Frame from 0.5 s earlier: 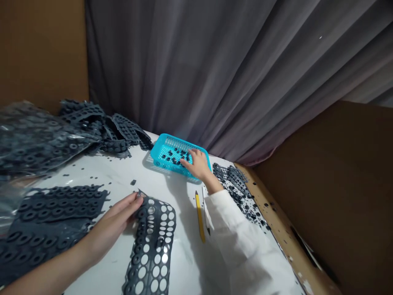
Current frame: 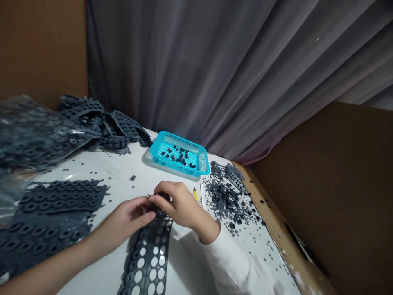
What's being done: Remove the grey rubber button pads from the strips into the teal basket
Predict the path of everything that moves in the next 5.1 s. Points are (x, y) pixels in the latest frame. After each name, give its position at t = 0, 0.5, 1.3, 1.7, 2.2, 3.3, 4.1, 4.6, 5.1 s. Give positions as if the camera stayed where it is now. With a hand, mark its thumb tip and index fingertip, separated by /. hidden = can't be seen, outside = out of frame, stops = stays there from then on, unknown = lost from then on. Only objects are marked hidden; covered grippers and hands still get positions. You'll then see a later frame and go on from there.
perforated grey rubber strip: (149, 254) (146, 256) (151, 248) (154, 245) (151, 254) (156, 239) (158, 232) (155, 237) (155, 234)
left hand: (156, 210)/(159, 208) (154, 209)/(150, 224) unknown
right hand: (149, 197)/(155, 200) (146, 201)/(160, 215) (184, 178)/(182, 197) (163, 190)/(169, 200) (143, 209)/(157, 221) (149, 205)/(161, 203) (178, 178)/(176, 194) (152, 201)/(161, 203) (160, 192)/(163, 206)

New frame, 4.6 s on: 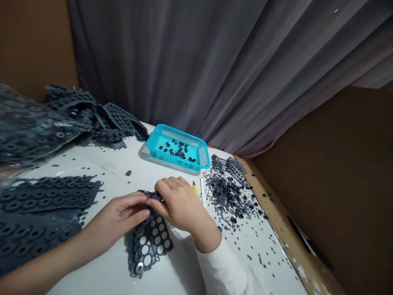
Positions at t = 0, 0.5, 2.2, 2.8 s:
perforated grey rubber strip: (150, 236) (148, 234) (127, 234) (136, 220)
grey rubber button pad: hidden hidden (185, 166) (188, 144)
left hand: (153, 209)/(154, 210) (144, 204)/(148, 207) (133, 189)/(137, 188) (133, 196)/(133, 189)
right hand: (146, 198)/(157, 199) (153, 188)/(158, 203) (184, 160)/(181, 171) (190, 137)/(185, 148)

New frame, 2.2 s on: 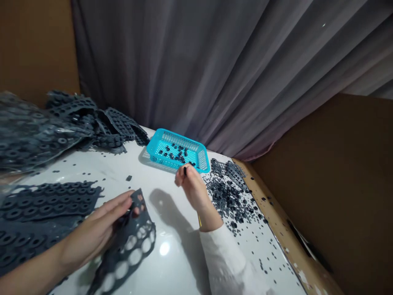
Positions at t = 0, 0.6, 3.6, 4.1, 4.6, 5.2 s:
perforated grey rubber strip: (128, 241) (137, 226) hidden (130, 240) (132, 242) (133, 236)
grey rubber button pad: (185, 171) (188, 148) hidden hidden hidden hidden
right hand: (185, 165)/(182, 176) (190, 142)/(185, 152) (176, 176)/(174, 197) (136, 208)/(148, 212) (142, 203)/(153, 220) (158, 185)/(161, 202)

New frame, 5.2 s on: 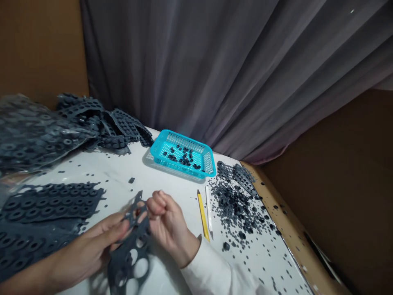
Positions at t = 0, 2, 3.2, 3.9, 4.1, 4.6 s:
perforated grey rubber strip: (130, 247) (123, 254) (116, 250) (139, 245) (137, 249) (139, 257)
left hand: (130, 217)/(138, 218) (136, 209)/(143, 202) (126, 198)/(139, 198) (146, 230)/(144, 238) (146, 228)/(143, 243) (139, 219)/(145, 234)
right hand: (159, 192)/(163, 209) (139, 209)/(147, 216) (153, 197)/(155, 214) (138, 218)/(152, 218) (140, 219)/(152, 222) (141, 212)/(147, 228)

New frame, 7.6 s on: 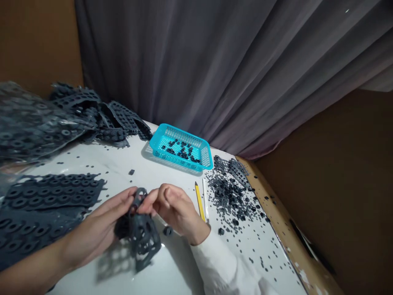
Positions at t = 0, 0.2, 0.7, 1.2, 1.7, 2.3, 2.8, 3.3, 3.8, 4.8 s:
perforated grey rubber strip: (141, 231) (137, 230) (141, 232) (133, 251) (129, 242) (143, 230) (138, 236) (143, 245) (138, 251) (138, 230)
left hand: (135, 189)/(138, 193) (136, 190)/(140, 191) (151, 214)/(149, 204) (151, 211)/(153, 199) (142, 200)/(131, 197) (139, 201)/(144, 191) (147, 201)/(149, 184) (148, 218)/(158, 194) (147, 221)/(157, 196) (142, 190)/(144, 184)
right hand: (167, 188)/(166, 205) (177, 180)/(174, 198) (146, 209)/(156, 213) (142, 216)/(149, 228) (149, 202)/(149, 216) (161, 194)/(163, 203) (139, 216)/(153, 211) (147, 215)/(154, 226) (143, 217)/(153, 227) (186, 160)/(183, 172)

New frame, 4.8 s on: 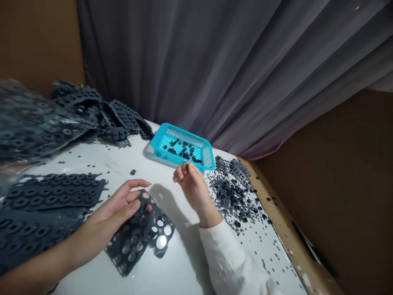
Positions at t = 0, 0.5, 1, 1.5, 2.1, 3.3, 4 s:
perforated grey rubber strip: (139, 233) (142, 227) (134, 238) (140, 246) (135, 244) (140, 238) (133, 239)
left hand: (143, 191)/(145, 185) (148, 205)/(150, 191) (150, 213)/(149, 192) (150, 220)/(155, 198) (141, 216)/(133, 209) (149, 218)/(139, 219) (138, 200)/(124, 198)
right hand: (188, 160)/(185, 173) (182, 154)/(184, 148) (146, 209)/(154, 209) (148, 220)/(160, 228) (154, 218)/(157, 223) (145, 218)/(154, 223) (162, 195)/(163, 210)

